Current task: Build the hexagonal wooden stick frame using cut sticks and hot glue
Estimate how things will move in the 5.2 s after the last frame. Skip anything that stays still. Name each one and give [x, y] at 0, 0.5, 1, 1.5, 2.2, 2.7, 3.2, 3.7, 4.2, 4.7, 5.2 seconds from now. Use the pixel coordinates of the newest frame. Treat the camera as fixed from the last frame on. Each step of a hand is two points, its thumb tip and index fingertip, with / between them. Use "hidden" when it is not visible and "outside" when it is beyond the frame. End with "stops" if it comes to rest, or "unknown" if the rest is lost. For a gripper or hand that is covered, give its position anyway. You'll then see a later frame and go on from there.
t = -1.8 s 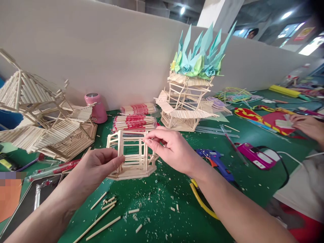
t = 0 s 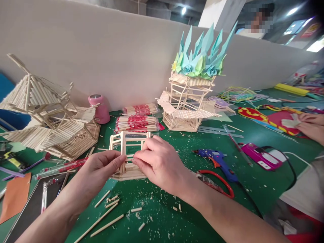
hexagonal wooden stick frame: [132, 158] [132, 158] [131, 158] [133, 156] [137, 160] [136, 162] [135, 162] [135, 162] stops
short wooden stick: [132, 159] [132, 160] [131, 159] [132, 158] [135, 158] [135, 160] [136, 160] [136, 160] [141, 158] stops
left hand: [130, 156]/[125, 169] [130, 154]/[125, 171] [129, 154]/[124, 171] [123, 162]/[129, 159] [127, 159]/[124, 168] [126, 161]/[124, 168] [128, 159]/[122, 170] [125, 160]/[119, 174] [137, 163]/[137, 173] stops
right hand: [134, 158]/[138, 162] [134, 158]/[136, 165] [135, 159]/[137, 165] [135, 158]/[135, 161] [156, 147]/[156, 149] [143, 160]/[146, 165] [142, 163]/[149, 164] [142, 164]/[148, 165] [142, 162]/[149, 165] [144, 160]/[148, 164] [144, 160]/[146, 164]

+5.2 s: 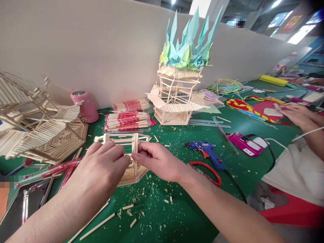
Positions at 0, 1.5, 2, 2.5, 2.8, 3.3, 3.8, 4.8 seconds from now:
hexagonal wooden stick frame: [125, 159] [117, 158] stops
short wooden stick: [128, 155] outside [155, 228] [134, 199] [137, 198] [134, 205] [132, 208] [129, 215]
scissors with red and yellow handles: [195, 169] [188, 175] [190, 178] [190, 178] [191, 178] [189, 200] [169, 223] [167, 226]
left hand: [123, 160]/[121, 172] outside [160, 228]/[159, 236] [138, 202]/[139, 207] [141, 201]/[141, 206] [136, 207]/[137, 209] [133, 208]/[138, 209] [132, 211]/[135, 207]
right hand: [128, 158]/[132, 161] [184, 178]/[180, 164] [192, 159]/[184, 164] [247, 176]/[244, 158] [202, 186]/[192, 168] [200, 206]/[190, 183] outside/[173, 201] outside/[167, 203]

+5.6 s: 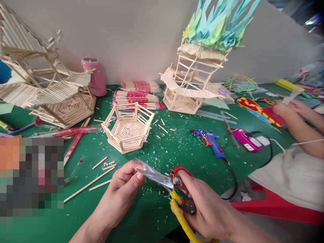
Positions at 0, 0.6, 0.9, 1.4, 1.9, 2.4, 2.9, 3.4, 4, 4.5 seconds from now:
short wooden stick: [140, 172] [142, 174] [141, 170] [143, 175] [142, 175] [142, 176] [147, 176] [140, 173] [142, 175] [150, 169]
scissors with red and yellow handles: [175, 188] [176, 190] [175, 189] [176, 188] [176, 187] [177, 190] [180, 185] [178, 190] [178, 190] [192, 159]
left hand: [143, 173]/[145, 172] [145, 175]/[147, 178] [145, 173]/[147, 176] [144, 179]/[146, 179] [144, 178]/[146, 178] [144, 179]/[146, 180] [145, 176]/[148, 182] [142, 174]/[145, 176] [144, 176]/[145, 182] [150, 170]/[153, 171]
right hand: [175, 203]/[177, 189] [175, 204]/[177, 190] [176, 204]/[178, 192] [175, 205]/[177, 185] [176, 203]/[178, 187] [177, 205]/[179, 191] [178, 195]/[183, 188] [175, 204]/[179, 189] [173, 202]/[179, 192] [197, 165]/[198, 154]

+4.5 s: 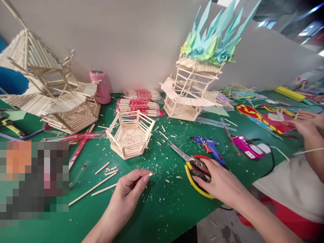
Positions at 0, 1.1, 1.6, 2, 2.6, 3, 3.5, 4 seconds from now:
hexagonal wooden stick frame: [130, 136] [131, 132] [124, 131] [121, 133] [123, 128] [124, 127] [127, 129] [128, 129]
short wooden stick: [150, 174] [150, 154] [136, 131] [126, 133] [127, 134] [127, 134] [130, 134] [130, 134]
scissors with red and yellow handles: [191, 165] [196, 155] stops
left hand: [150, 175]/[153, 177] [127, 147]/[127, 157] [123, 129]/[119, 146] [121, 129]/[119, 145] [121, 125]/[119, 142] [128, 130]/[119, 142] [129, 132]/[120, 145] [130, 132]/[122, 145]
right hand: [197, 172]/[198, 160] [156, 155]/[149, 153] [141, 132]/[134, 131] [132, 132]/[130, 138] [133, 132]/[132, 140] [132, 131]/[129, 137] [145, 126]/[146, 131] [139, 131]/[146, 137]

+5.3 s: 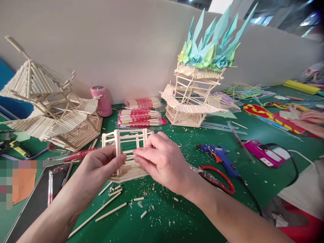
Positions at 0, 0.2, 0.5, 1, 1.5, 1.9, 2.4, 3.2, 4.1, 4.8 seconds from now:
hexagonal wooden stick frame: [129, 156] [128, 156] [129, 155] [128, 155] [128, 154] [128, 155] [129, 154] [130, 169] [137, 161] [137, 161]
short wooden stick: [130, 156] [131, 156] [130, 156] [130, 155] [130, 155] [131, 155] [131, 153] [168, 163] [146, 235] [162, 213]
left hand: [129, 154]/[126, 165] [126, 150]/[119, 167] [126, 147]/[118, 166] [125, 148]/[122, 164] [125, 148]/[123, 163] [125, 149]/[121, 165] [125, 149]/[120, 165] [126, 182]/[127, 188] [153, 234]/[156, 229] [168, 216]/[170, 219]
right hand: [138, 155]/[136, 157] [135, 155]/[135, 158] [135, 154]/[136, 159] [135, 154]/[137, 159] [136, 153]/[136, 158] [142, 145]/[137, 148] [138, 151]/[135, 149] [171, 167]/[167, 167] [147, 242]/outside [224, 165]/[226, 160]

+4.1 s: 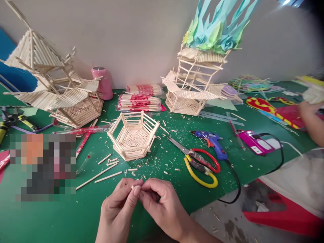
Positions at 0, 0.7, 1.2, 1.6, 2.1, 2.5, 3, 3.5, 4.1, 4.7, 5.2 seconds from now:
short wooden stick: [136, 189] [151, 175] [155, 175] [148, 172] [142, 168] [142, 169] [142, 168] [142, 169] [141, 169] [124, 171] [122, 171]
blue hot glue gun: [211, 140] [211, 139] [212, 151] [186, 155] [188, 163] [188, 164] [188, 164] [186, 165] [186, 163] [188, 171] [180, 176]
left hand: [142, 188]/[145, 186] [155, 177]/[157, 181] [158, 171]/[161, 180] [152, 171]/[153, 172] [143, 173]/[147, 172] [142, 173]/[146, 172] [142, 173]/[145, 172] [143, 174]/[146, 174] [145, 172]/[145, 171] [123, 166]/[127, 166] [122, 165]/[125, 164]
right hand: [136, 192]/[138, 202] [215, 148]/[218, 145] [214, 160]/[210, 162] [191, 167]/[186, 171] [192, 180]/[197, 189] [192, 180]/[188, 182] [192, 180]/[189, 185] [190, 179]/[188, 184] [191, 178]/[187, 180] [190, 188]/[188, 198] [184, 194]/[176, 193]

